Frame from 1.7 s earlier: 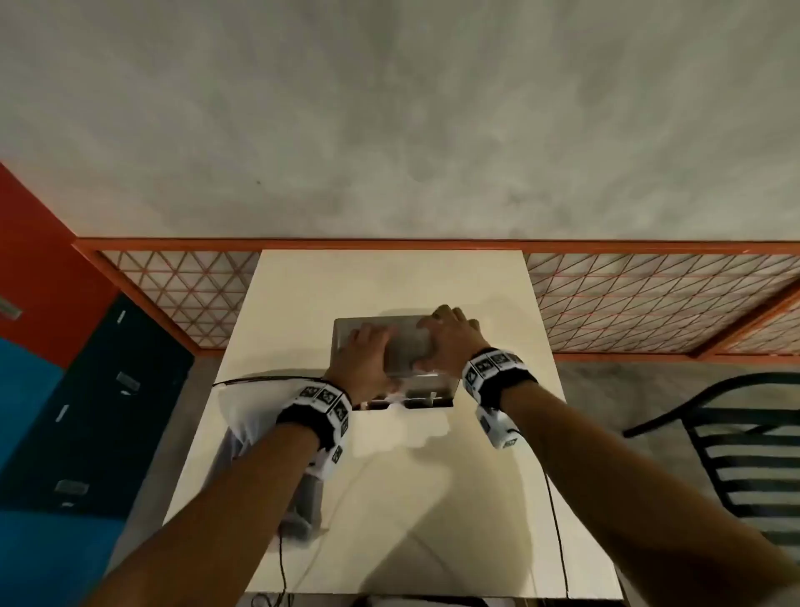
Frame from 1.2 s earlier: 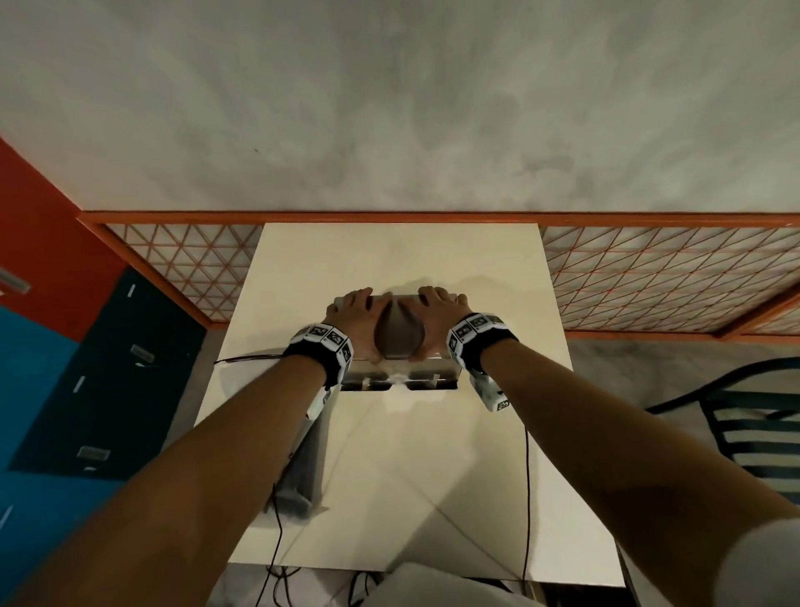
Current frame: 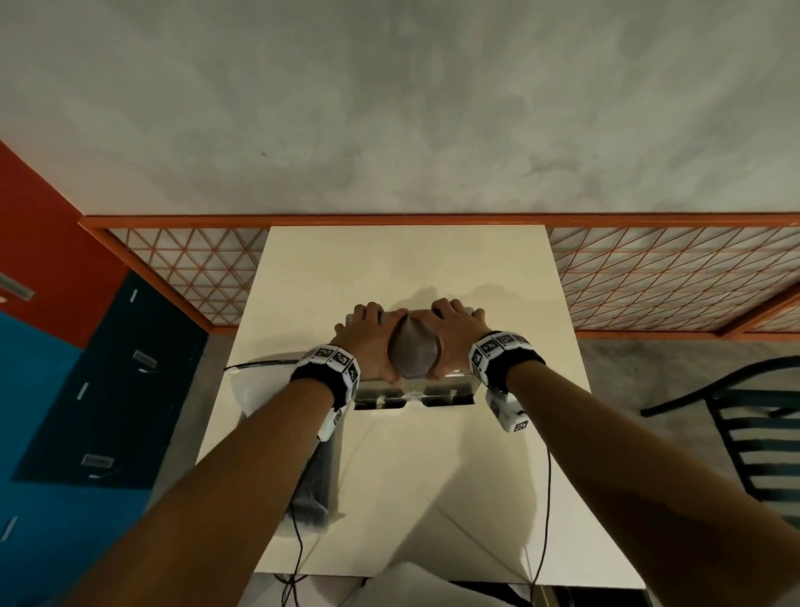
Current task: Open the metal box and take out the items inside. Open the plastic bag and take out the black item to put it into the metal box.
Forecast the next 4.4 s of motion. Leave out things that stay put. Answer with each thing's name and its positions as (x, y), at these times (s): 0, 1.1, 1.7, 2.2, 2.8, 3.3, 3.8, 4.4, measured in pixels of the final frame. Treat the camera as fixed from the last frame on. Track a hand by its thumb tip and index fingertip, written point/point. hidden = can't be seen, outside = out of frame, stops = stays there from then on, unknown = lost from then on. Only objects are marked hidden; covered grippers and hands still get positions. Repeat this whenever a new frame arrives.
flat metal box lid: (412, 344) (410, 405) (464, 507) (528, 525) (536, 520) (532, 519) (531, 522) (540, 519)
left hand: (403, 388)/(403, 314) (396, 454)/(395, 367) (434, 550)/(454, 461) (499, 565)/(515, 481) (508, 563)/(520, 479) (506, 563)/(519, 479) (505, 558)/(517, 479) (396, 475)/(401, 461)
right hand: (425, 382)/(416, 319) (435, 454)/(418, 369) (486, 565)/(471, 465) (554, 584)/(533, 484) (561, 576)/(538, 480) (557, 576)/(537, 481) (560, 576)/(535, 478) (454, 495)/(455, 479)

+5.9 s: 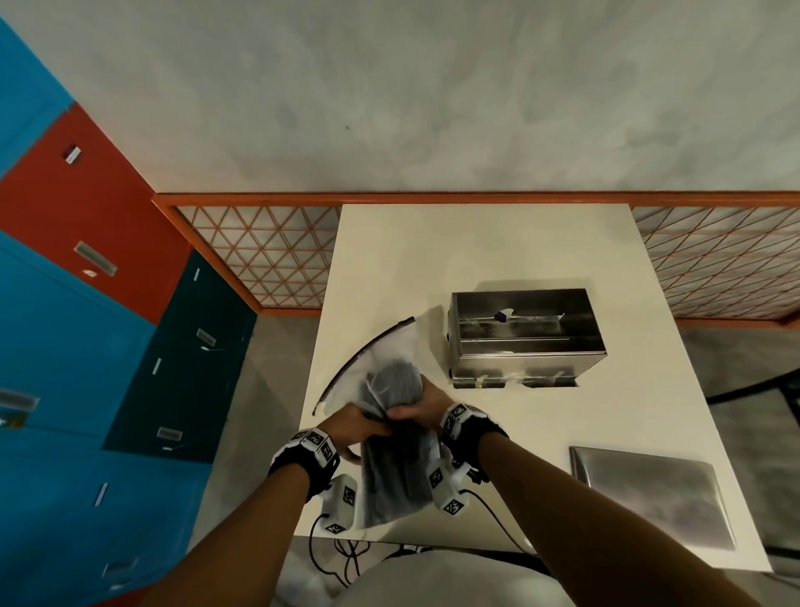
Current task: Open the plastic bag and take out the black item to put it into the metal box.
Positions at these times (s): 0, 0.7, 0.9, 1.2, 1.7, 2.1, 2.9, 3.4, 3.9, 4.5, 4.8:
translucent plastic zip bag: (388, 426) (444, 380) (463, 379) (476, 380) (501, 398) (512, 388) (544, 400) (553, 401) (550, 400) (535, 385) (530, 390)
left hand: (393, 434)/(391, 426) (440, 409)/(433, 377) (473, 403)/(454, 369) (465, 373)/(464, 353) (470, 362)/(472, 368) (443, 339)/(440, 341) (609, 335)/(603, 314) (619, 323)/(613, 321) (593, 323)/(591, 322) (543, 311)/(542, 310) (542, 312)/(541, 308)
right hand: (384, 418)/(401, 382) (462, 403)/(469, 371) (477, 388)/(480, 355) (507, 364)/(510, 350) (536, 359)/(533, 363) (604, 332)/(587, 333) (623, 320)/(608, 323) (626, 324)/(618, 328) (617, 322)/(613, 325) (624, 309)/(616, 316) (577, 310)/(567, 299)

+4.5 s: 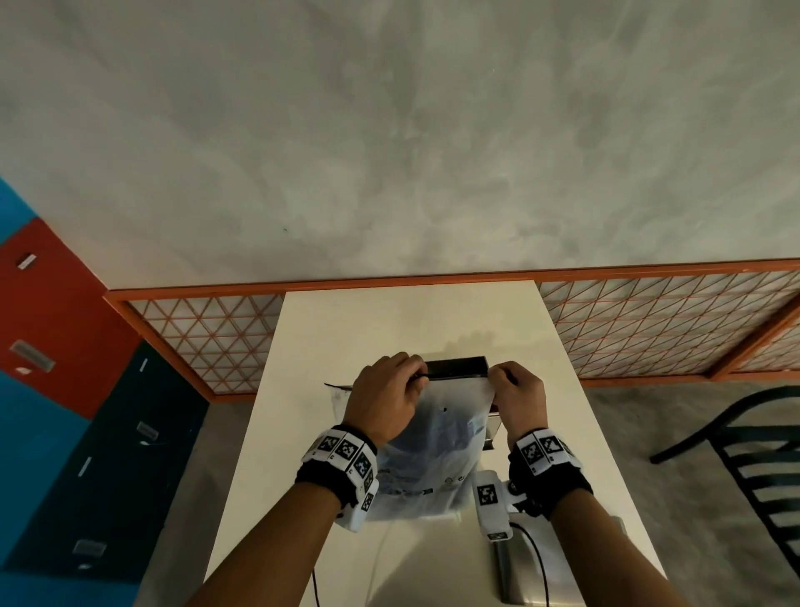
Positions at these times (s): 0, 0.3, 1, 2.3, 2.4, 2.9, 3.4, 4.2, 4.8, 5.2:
translucent plastic zip bag: (422, 448) (417, 453) (413, 455) (402, 457) (402, 456) (404, 459) (404, 464) (407, 445) stops
left hand: (423, 379)/(423, 378) (423, 379)/(423, 377) (406, 388)/(405, 385) (355, 399)/(352, 399) (353, 399)/(352, 398) (358, 397)/(364, 395) (367, 402)/(378, 393) (353, 380)/(354, 401) (355, 407)/(361, 371) (353, 404)/(349, 393)
right hand: (491, 372)/(486, 379) (449, 376)/(445, 367) (445, 385)/(446, 386) (402, 391)/(402, 390) (401, 392)/(401, 390) (377, 394)/(375, 393) (391, 391)/(395, 394) (460, 374)/(475, 399) (484, 409)/(474, 381) (469, 404)/(462, 409)

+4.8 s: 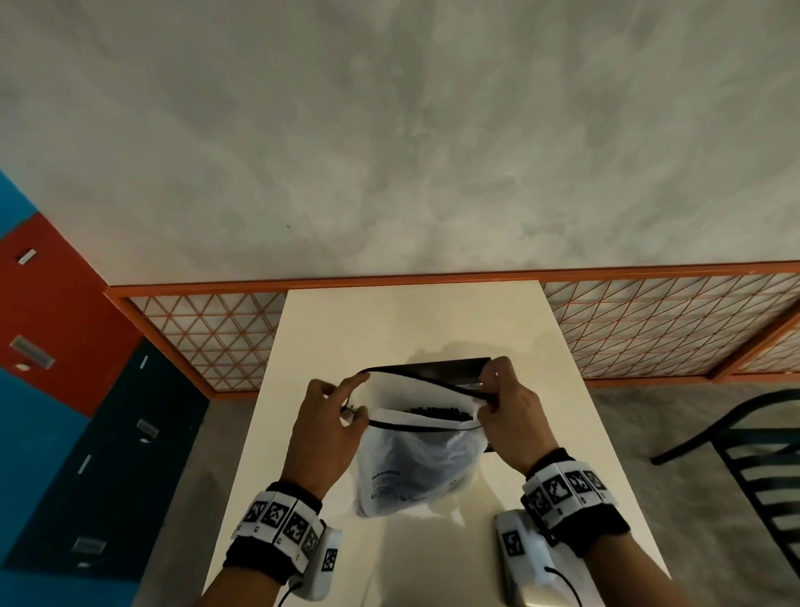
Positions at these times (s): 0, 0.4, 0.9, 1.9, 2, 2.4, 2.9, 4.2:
bundle of black straws: (438, 415) (437, 416) (434, 423) (428, 439) (425, 437) (420, 430) (411, 427) (425, 424)
left hand: (362, 408)/(368, 372) (359, 405)/(356, 394) (363, 432)/(360, 404) (371, 415)/(386, 417) (368, 411)/(377, 418) (377, 423)/(385, 389) (374, 438)/(384, 394) (378, 408)/(358, 408)
right hand: (493, 411)/(483, 383) (477, 406)/(470, 411) (481, 424)/(470, 412) (477, 389)/(500, 412) (474, 395)/(470, 412) (447, 429)/(433, 411) (472, 435)/(445, 386) (483, 412)/(488, 400)

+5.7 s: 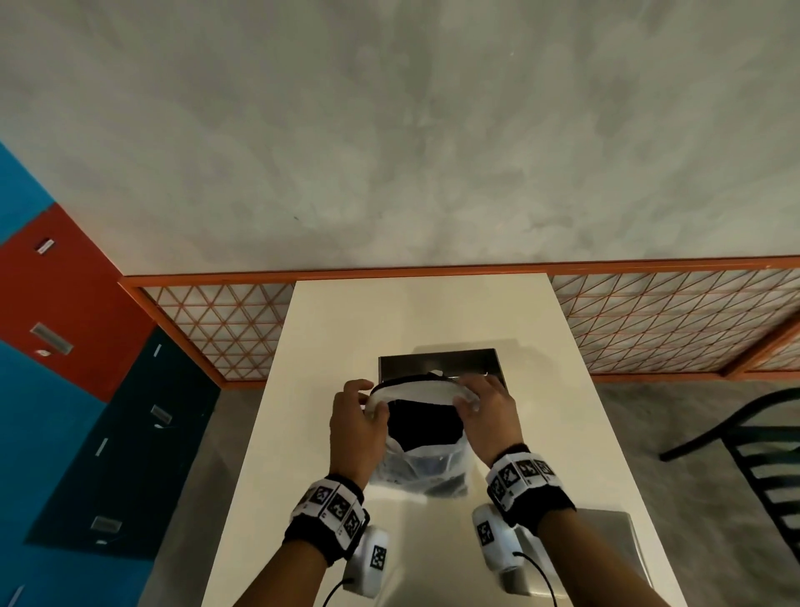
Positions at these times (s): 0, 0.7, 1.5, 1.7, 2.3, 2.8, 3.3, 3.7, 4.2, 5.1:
translucent plastic zip bag: (422, 457) (427, 464) (424, 456) (424, 463) (427, 473) (438, 464) (436, 461) (432, 477) (434, 488) (438, 490)
bundle of black straws: (424, 423) (427, 432) (422, 415) (425, 425) (423, 430) (426, 414) (427, 414) (431, 432) (434, 439) (435, 456)
left hand: (379, 403)/(373, 387) (380, 407)/(392, 414) (370, 430)/(381, 382) (387, 442)/(387, 391) (412, 453)/(402, 399) (418, 460)/(410, 390) (412, 448)/(422, 399) (396, 453)/(387, 410) (401, 417)/(404, 434) (411, 425)/(425, 441)
right hand: (464, 400)/(455, 385) (466, 393)/(470, 421) (477, 425)/(451, 376) (469, 438)/(456, 388) (457, 456)/(448, 394) (465, 462)/(460, 393) (457, 451)/(460, 400) (477, 472)/(465, 427) (469, 414)/(470, 409) (478, 405)/(462, 418)

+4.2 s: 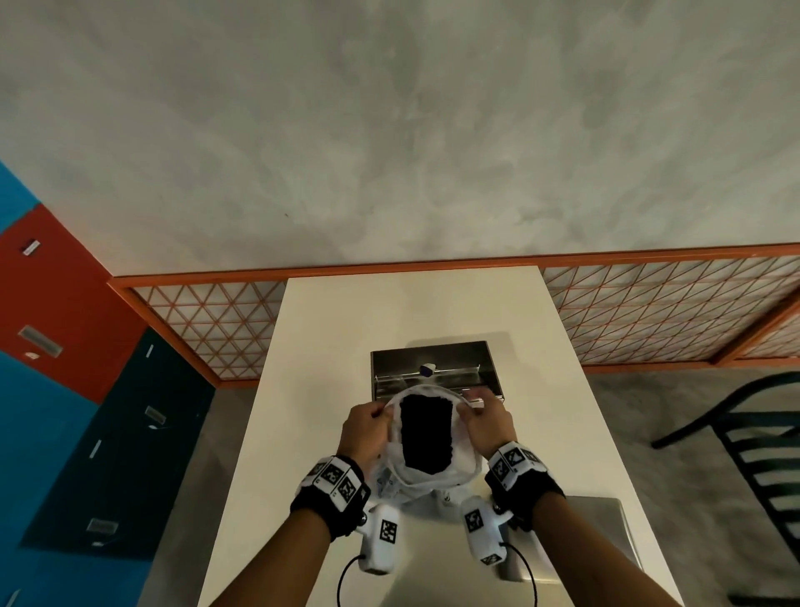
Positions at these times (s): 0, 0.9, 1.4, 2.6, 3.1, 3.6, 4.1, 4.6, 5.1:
translucent plastic zip bag: (428, 479) (431, 481) (429, 478) (427, 454) (415, 477) (419, 476) (431, 476) (425, 483) (419, 487)
bundle of black straws: (426, 432) (427, 448) (422, 443) (423, 408) (415, 433) (415, 425) (428, 428) (424, 436) (434, 443)
left hand: (393, 410)/(397, 427) (403, 418)/(417, 433) (391, 431)/(406, 437) (379, 460)/(386, 432) (365, 469)/(375, 455) (396, 447)/(409, 436) (393, 484)/(406, 456) (380, 463)/(382, 446) (390, 434)/(391, 427)
right hand: (461, 406)/(462, 401) (469, 396)/(454, 410) (469, 418)/(463, 431) (463, 444)/(458, 422) (460, 444)/(452, 420) (455, 440)/(444, 432) (465, 421)/(464, 419) (473, 441)/(464, 427) (453, 412)/(451, 413)

